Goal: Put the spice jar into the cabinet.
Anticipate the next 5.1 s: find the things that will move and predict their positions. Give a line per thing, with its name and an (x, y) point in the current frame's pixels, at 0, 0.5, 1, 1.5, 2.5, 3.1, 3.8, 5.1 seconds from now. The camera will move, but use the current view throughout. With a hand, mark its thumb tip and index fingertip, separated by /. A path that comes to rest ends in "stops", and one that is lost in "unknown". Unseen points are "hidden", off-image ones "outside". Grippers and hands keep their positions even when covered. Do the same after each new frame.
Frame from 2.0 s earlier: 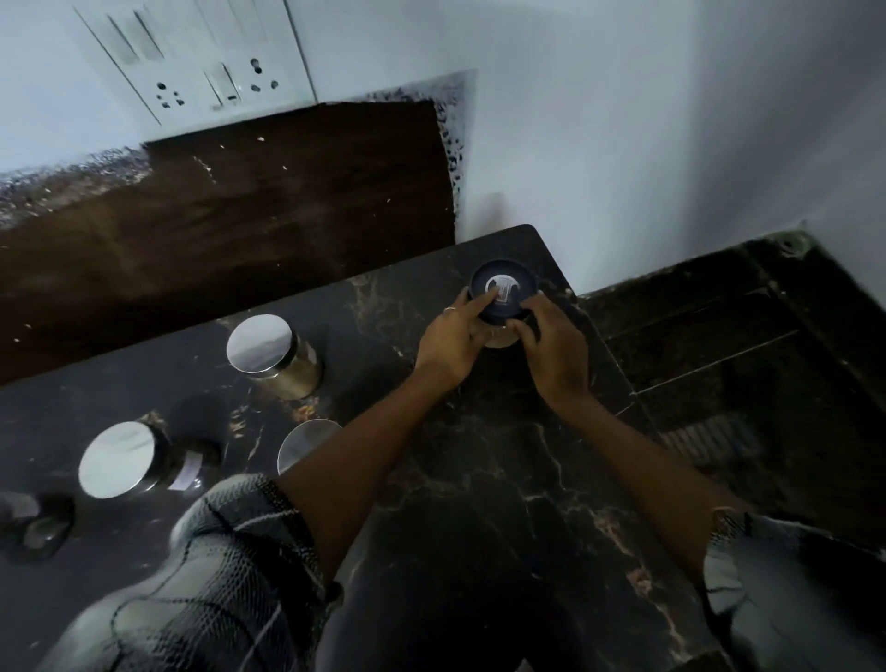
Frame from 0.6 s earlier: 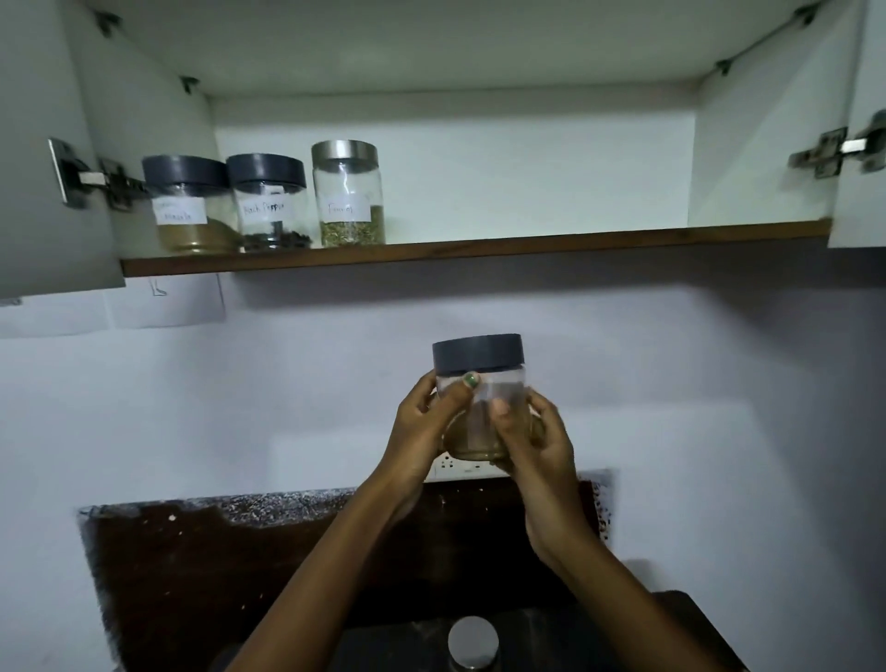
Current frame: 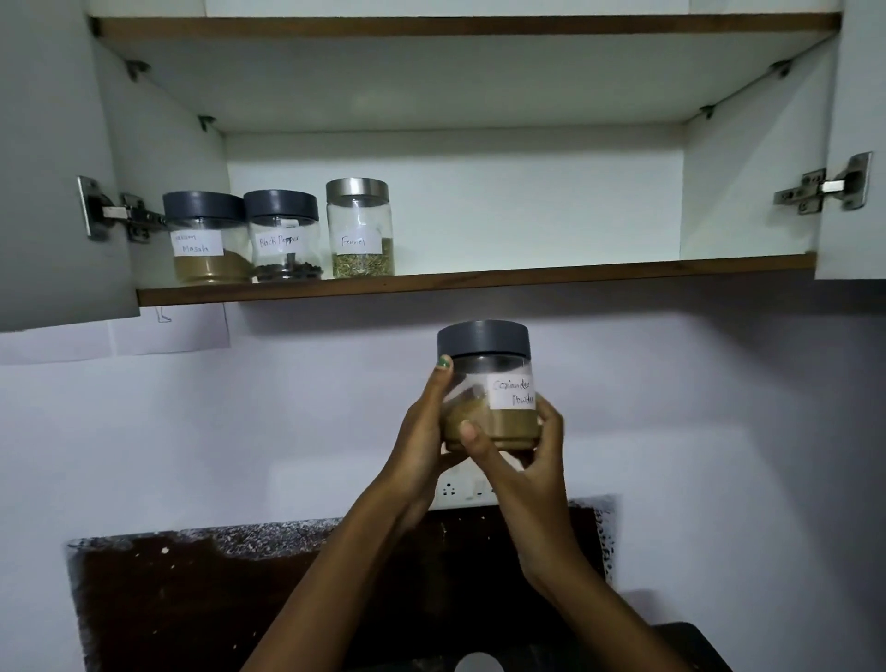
coriander powder jar with grey lid: (487, 387) (475, 358) (463, 353) (449, 202) (437, 231) stops
red chilli powder jar with steel lid: outside outside outside outside outside outside outside (488, 539)
left hand: (453, 362)/(489, 365) (432, 348)/(475, 346) (413, 335)/(469, 337) (418, 227)/(401, 195) (452, 306)/(415, 251) (447, 346)/(406, 296) outside (471, 524)/(484, 515)
right hand: (458, 430)/(510, 379) (448, 411)/(529, 332) (412, 408)/(499, 310) (400, 237)/(491, 163) (417, 264)/(479, 217) (445, 340)/(490, 285) outside (538, 544)/(483, 552)

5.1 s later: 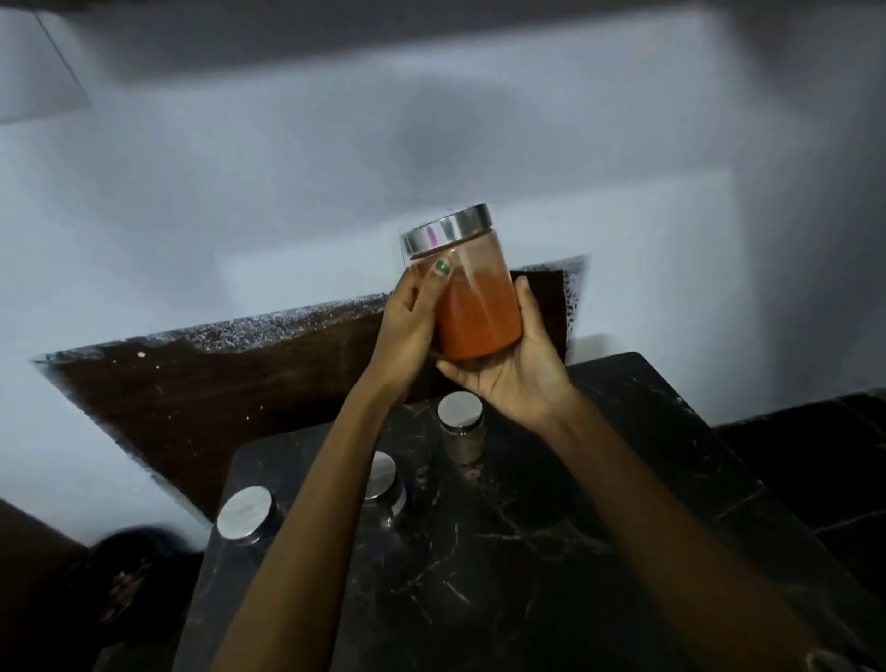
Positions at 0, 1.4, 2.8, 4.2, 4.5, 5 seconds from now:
red chilli powder jar with steel lid: (464, 284) (439, 158) outside outside stops
left hand: (443, 267)/(457, 262) (379, 127)/(454, 145) outside (465, 263)/(424, 197) (460, 416)/(424, 357) (478, 437)/(434, 392)
right hand: (518, 283)/(458, 300) (394, 216)/(493, 124) outside (496, 249)/(504, 165) (482, 413)/(480, 349) (463, 465)/(474, 401)

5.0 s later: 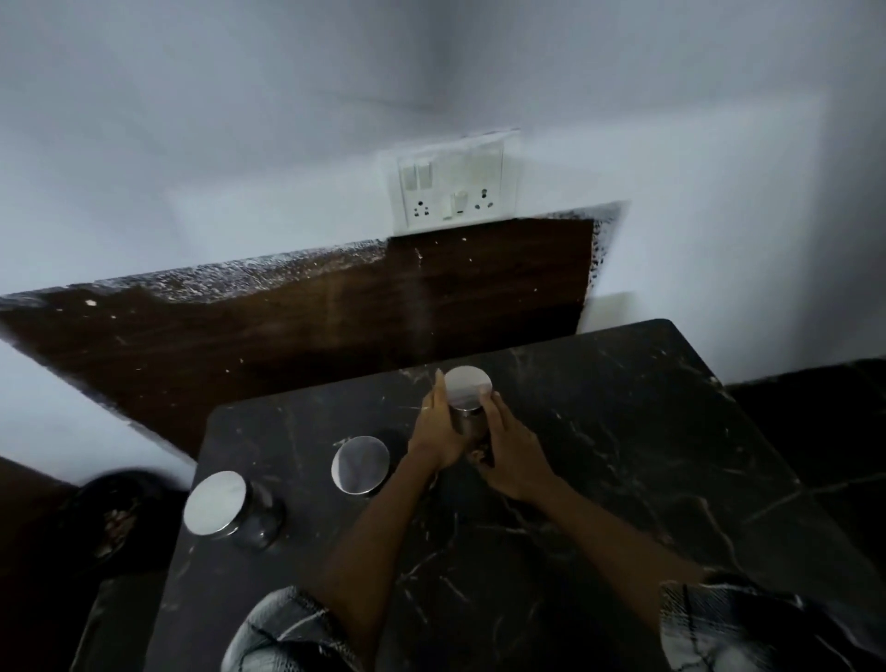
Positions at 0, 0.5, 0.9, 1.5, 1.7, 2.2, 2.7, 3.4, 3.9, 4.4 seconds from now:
cinnamon jar with steel lid: (468, 402) (472, 413) (474, 427) (480, 145) hidden hidden hidden hidden hidden hidden
left hand: (488, 428)/(438, 371) (491, 427)/(457, 394) (495, 443)/(458, 401) (435, 99)/(453, 109) outside unknown
right hand: (469, 457)/(484, 385) (477, 446)/(488, 400) (506, 423)/(500, 404) (552, 169)/(429, 189) (604, 22)/(414, 64) unknown

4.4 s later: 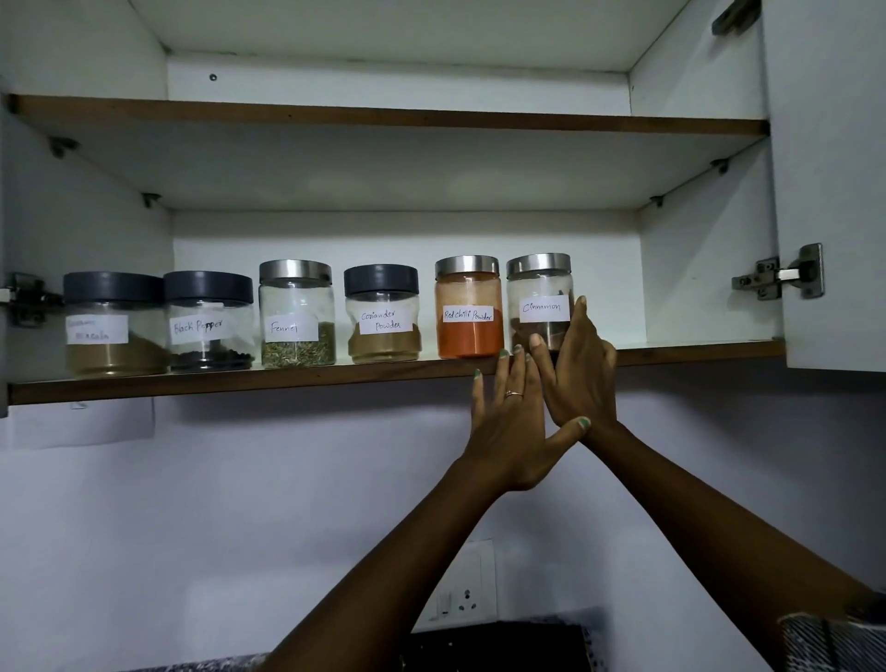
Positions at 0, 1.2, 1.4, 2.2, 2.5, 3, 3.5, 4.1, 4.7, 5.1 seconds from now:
cinnamon jar with steel lid: hidden hidden hidden outside outside (299, 643) (449, 491) (481, 479) (615, 418) (643, 297)
left hand: (585, 413)/(535, 346) outside outside unknown
right hand: (533, 336)/(581, 295) outside outside unknown

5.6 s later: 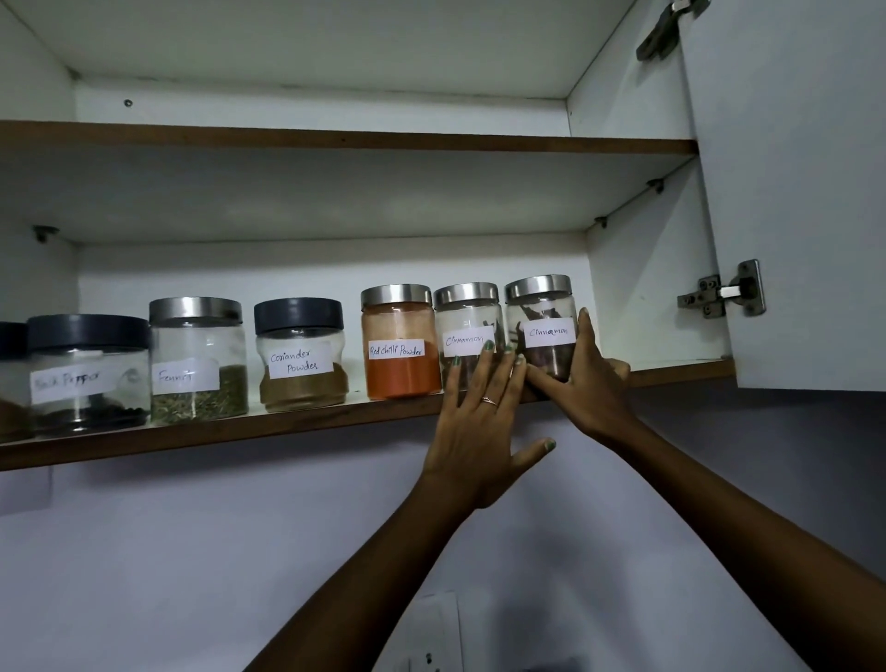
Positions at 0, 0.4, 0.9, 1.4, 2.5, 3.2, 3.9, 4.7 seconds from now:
cloves jar with steel lid: outside outside outside outside outside (310, 665) (345, 642) (516, 506)
left hand: (552, 430)/(521, 351) (534, 473)/(514, 384) outside outside outside (253, 616)/(335, 596) (258, 592)/(349, 547) (470, 477)/(478, 422)
right hand: (520, 359)/(583, 305) (554, 377)/(602, 328) outside outside outside outside outside (455, 614)/(578, 448)

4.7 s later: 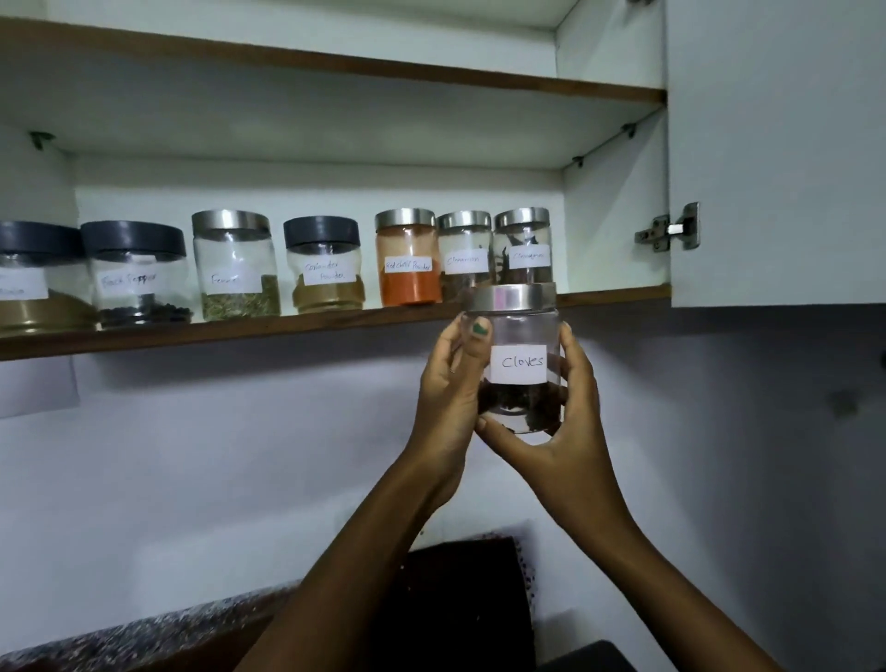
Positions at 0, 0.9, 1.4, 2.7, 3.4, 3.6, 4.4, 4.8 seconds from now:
cloves jar with steel lid: (515, 360) (596, 249) (577, 250) hidden hidden hidden hidden (480, 246)
black pepper jar with steel lid: outside outside outside outside outside outside (176, 564) (262, 402)
left hand: (492, 334)/(487, 310) (611, 317)/(575, 265) (601, 326)/(569, 273) (289, 569)/(266, 489) outside outside (121, 547)/(182, 524) (196, 366)/(274, 357)
right hand: (475, 422)/(558, 323) (568, 285)/(613, 234) (565, 281)/(608, 249) (330, 538)/(353, 457) outside outside (209, 579)/(207, 557) (274, 421)/(273, 399)

